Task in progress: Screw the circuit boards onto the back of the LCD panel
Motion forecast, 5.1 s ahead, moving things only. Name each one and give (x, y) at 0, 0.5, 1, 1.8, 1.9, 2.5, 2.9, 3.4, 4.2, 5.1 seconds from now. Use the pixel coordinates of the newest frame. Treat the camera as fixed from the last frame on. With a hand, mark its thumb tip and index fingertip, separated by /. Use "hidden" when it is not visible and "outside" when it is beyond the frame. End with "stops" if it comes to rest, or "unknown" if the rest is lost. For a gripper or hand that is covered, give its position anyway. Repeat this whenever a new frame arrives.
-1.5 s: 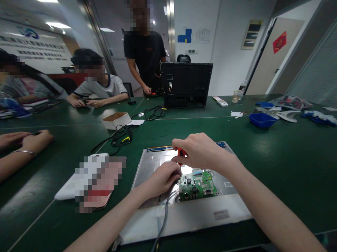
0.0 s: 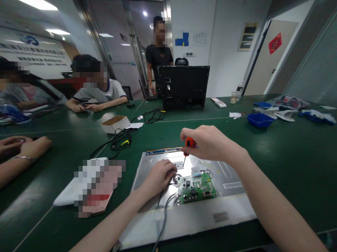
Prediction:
orange and black screwdriver: (187, 150) (194, 148) (202, 158) (203, 161) (203, 161) (191, 166) (195, 169) (197, 170) (190, 179) (185, 183)
left hand: (173, 172)/(176, 173) (172, 175)/(173, 179) (177, 201)/(183, 206) (179, 201)/(184, 205) (179, 200)/(184, 206) (178, 198)/(182, 204) (178, 203)/(183, 207) (177, 203)/(182, 205) (177, 202)/(182, 204) (177, 200)/(184, 202)
right hand: (183, 149)/(185, 142) (190, 148)/(192, 139) (200, 148)/(205, 148) (200, 150)/(204, 153) (200, 151)/(204, 154) (184, 151)/(192, 156) (191, 152)/(196, 158) (194, 152)/(197, 153) (185, 172)/(188, 163) (182, 183)/(179, 165)

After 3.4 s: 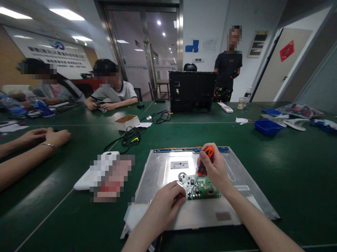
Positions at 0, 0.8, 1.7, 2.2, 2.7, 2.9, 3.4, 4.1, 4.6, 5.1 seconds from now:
orange and black screwdriver: (202, 168) (195, 175) (191, 177) (188, 177) (189, 177) (188, 176) (189, 177) stops
right hand: (200, 151)/(203, 153) (191, 169)/(194, 160) (188, 178)/(186, 160) (188, 179)/(185, 162) (185, 182)/(184, 163) (187, 180)/(184, 161) (186, 182)/(185, 163) (188, 183)/(185, 163) (186, 183)/(184, 164) (186, 180)/(185, 164)

